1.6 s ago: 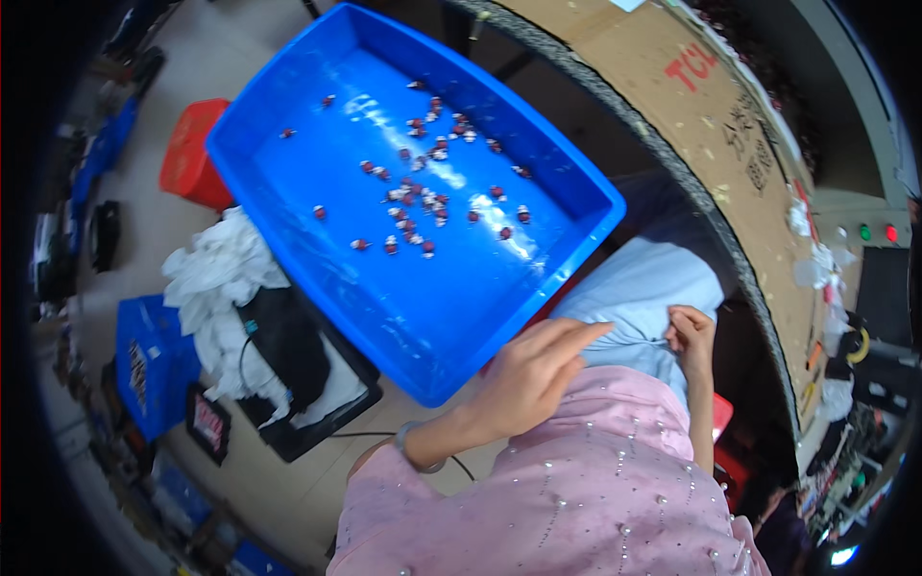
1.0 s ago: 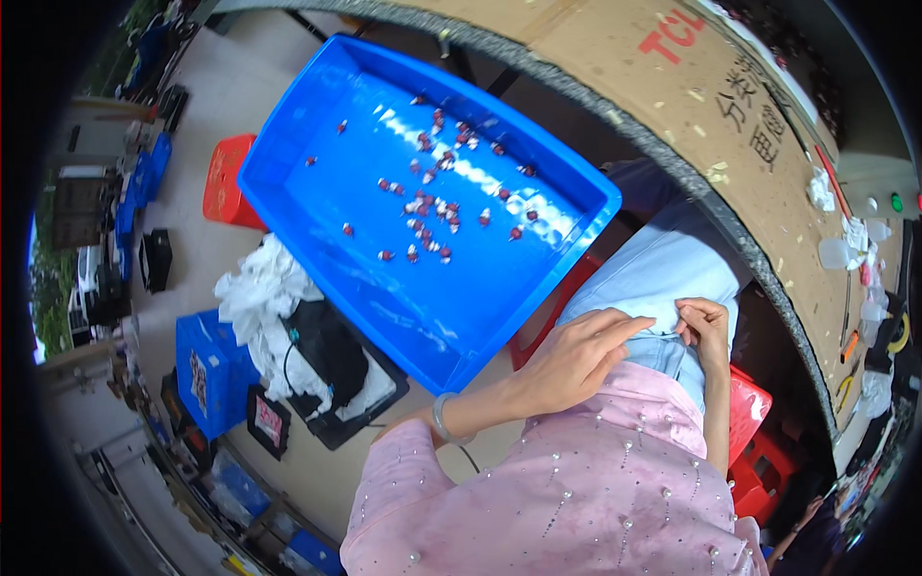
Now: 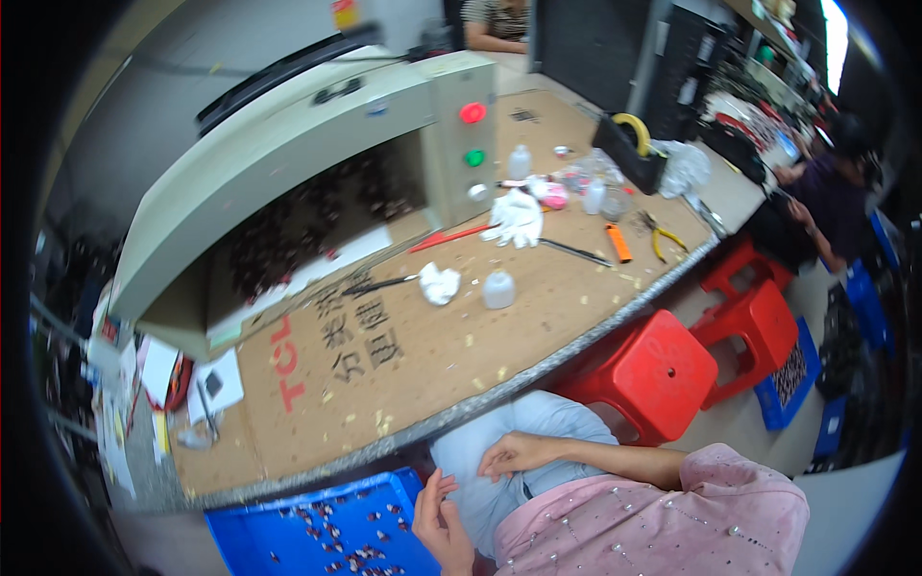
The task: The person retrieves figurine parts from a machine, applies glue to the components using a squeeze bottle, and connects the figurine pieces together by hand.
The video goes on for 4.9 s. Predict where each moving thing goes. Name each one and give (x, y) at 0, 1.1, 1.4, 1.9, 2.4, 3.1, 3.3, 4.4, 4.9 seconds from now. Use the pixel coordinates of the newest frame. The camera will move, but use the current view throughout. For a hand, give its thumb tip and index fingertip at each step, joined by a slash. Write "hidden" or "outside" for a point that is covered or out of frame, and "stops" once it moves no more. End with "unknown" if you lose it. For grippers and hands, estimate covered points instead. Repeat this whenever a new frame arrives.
left hand: (451, 494)/(442, 472) (421, 404)/(425, 401) (340, 279)/(339, 285) (303, 279)/(300, 318) (328, 277)/(320, 312) (322, 284)/(319, 322) (313, 283)/(313, 318) (327, 268)/(321, 301) (297, 293)/(298, 309)
right hand: (490, 470)/(480, 473) (483, 435)/(499, 457) (488, 448)/(492, 456) (323, 217)/(329, 205) (309, 190)/(313, 168) (243, 226)/(237, 212) (264, 231)/(263, 222) (347, 148)/(351, 135) (292, 205)/(302, 189)

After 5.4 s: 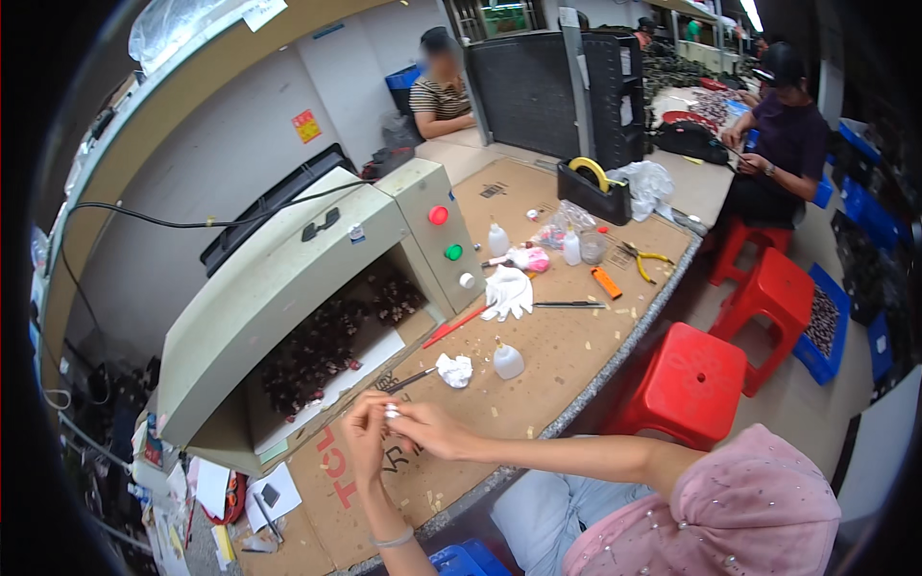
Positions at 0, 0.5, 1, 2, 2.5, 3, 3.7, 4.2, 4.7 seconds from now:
translucent glue squeeze bottle: (507, 360) (507, 360) (507, 360) (507, 360) (507, 360) (507, 360) (513, 408) stops
small maroon and white figurine: (390, 412) (491, 474) (535, 458) (540, 478) (539, 478) (522, 471) (458, 441) (461, 433) (462, 435)
left hand: (381, 403)/(395, 403) (505, 478)/(487, 473) (544, 460)/(523, 447) (548, 484)/(521, 477) (542, 481)/(530, 471) (519, 475)/(510, 457) (457, 443)/(449, 432) (465, 437)/(454, 428) (466, 437)/(455, 429)
right hand: (392, 418)/(396, 434) (515, 472)/(509, 472) (566, 435)/(561, 430) (554, 477)/(547, 467) (552, 474)/(545, 471) (512, 374)/(511, 333) (514, 427)/(504, 398) stops

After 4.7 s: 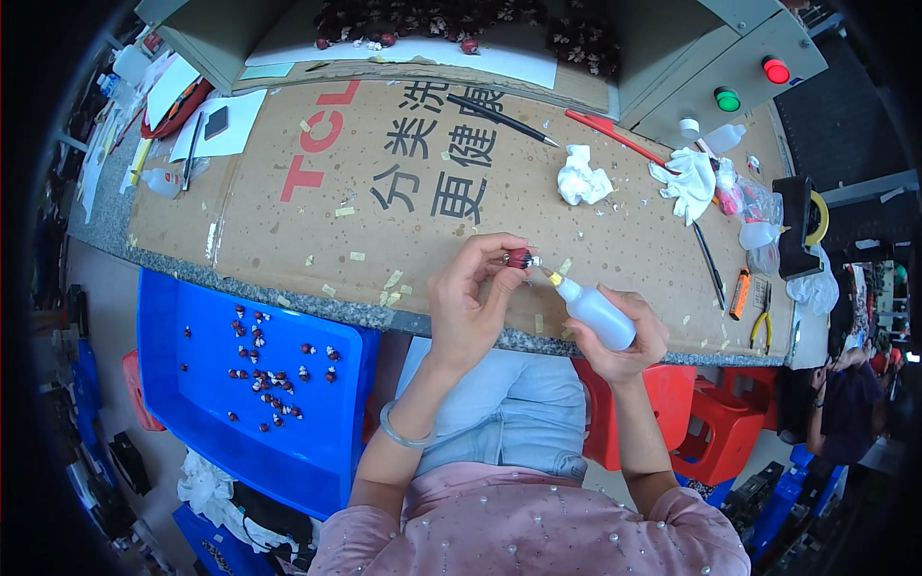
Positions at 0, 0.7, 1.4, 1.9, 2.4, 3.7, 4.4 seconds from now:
translucent glue squeeze bottle: (598, 315) (597, 315) (594, 319) (643, 283) (650, 246) stops
small maroon and white figurine: (520, 259) (519, 261) (518, 263) (517, 267) (521, 271) (525, 265) (523, 283)
right hand: (570, 322)/(604, 287) (568, 321)/(604, 288) (564, 325)/(600, 295) (619, 295)/(644, 261) (677, 268)/(726, 254) (544, 273)/(536, 264) (542, 289)/(533, 282)

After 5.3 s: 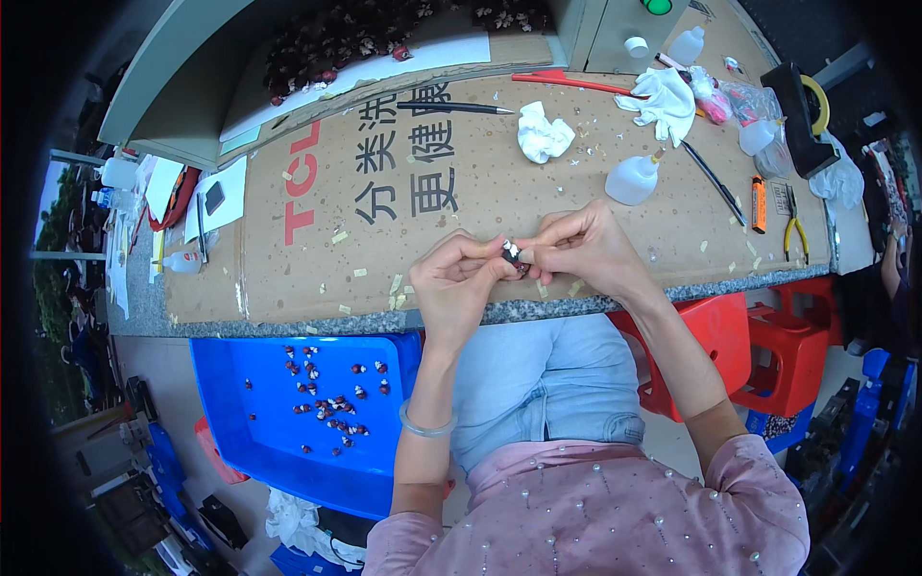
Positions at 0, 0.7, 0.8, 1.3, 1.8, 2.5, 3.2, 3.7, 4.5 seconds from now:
small maroon and white figurine: (513, 255) (510, 247) (510, 247) (509, 246) (508, 250) (506, 246) (503, 280) (511, 288) (517, 287)
left hand: (509, 258)/(505, 243) (506, 251)/(502, 236) (505, 250)/(501, 235) (504, 252)/(496, 240) (506, 256)/(499, 246) (504, 251)/(497, 238) (490, 282)/(502, 270) (480, 278)/(516, 293) (490, 280)/(525, 281)
right hand: (532, 258)/(522, 253) (525, 240)/(521, 247) (527, 240)/(519, 244) (528, 244)/(516, 239) (524, 248)/(516, 246) (525, 242)/(515, 243) (522, 278)/(511, 255) (524, 295)/(503, 264) (527, 310)/(511, 264)

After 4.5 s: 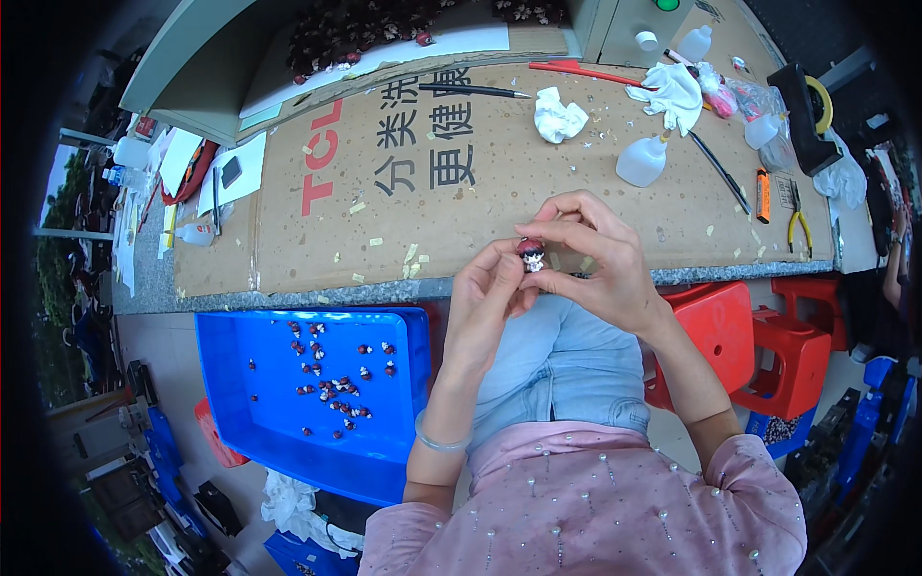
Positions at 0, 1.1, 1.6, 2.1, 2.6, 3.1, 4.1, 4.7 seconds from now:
small maroon and white figurine: hidden hidden hidden hidden (442, 98) (514, 236) (544, 261) (536, 260)
left hand: (504, 247)/(537, 252) (329, 351)/(326, 353) (336, 46)/(343, 28) (365, 5)/outside (435, 98)/(437, 73) (506, 237)/(510, 204) (535, 264)/(539, 245) (536, 271)/(535, 238)
right hand: (539, 277)/(526, 230) (537, 278)/(534, 215) (523, 266)/(517, 217) (525, 261)/(521, 219) (514, 240)/(512, 204) (539, 229)/(533, 206) (553, 279)/(554, 250) (629, 208)/(682, 161)

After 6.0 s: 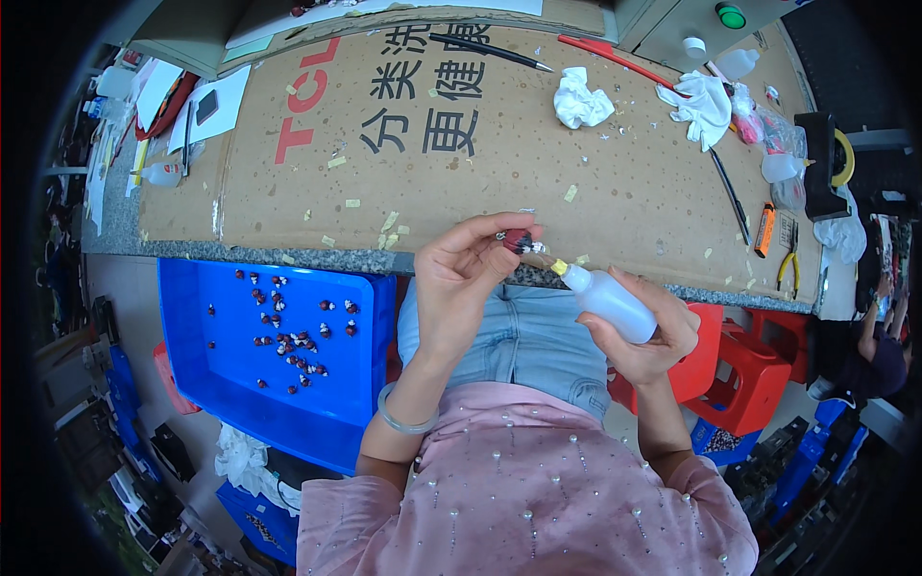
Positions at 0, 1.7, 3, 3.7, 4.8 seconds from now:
translucent glue squeeze bottle: (612, 304) hidden (660, 171) stops
small maroon and white figurine: (521, 242) (518, 245) (512, 223) (524, 261) (541, 303)
left hand: (520, 251)/(522, 215) (515, 251)/(523, 220) (518, 243)/(506, 210) (505, 257)/(514, 235) (529, 296)/(534, 281)

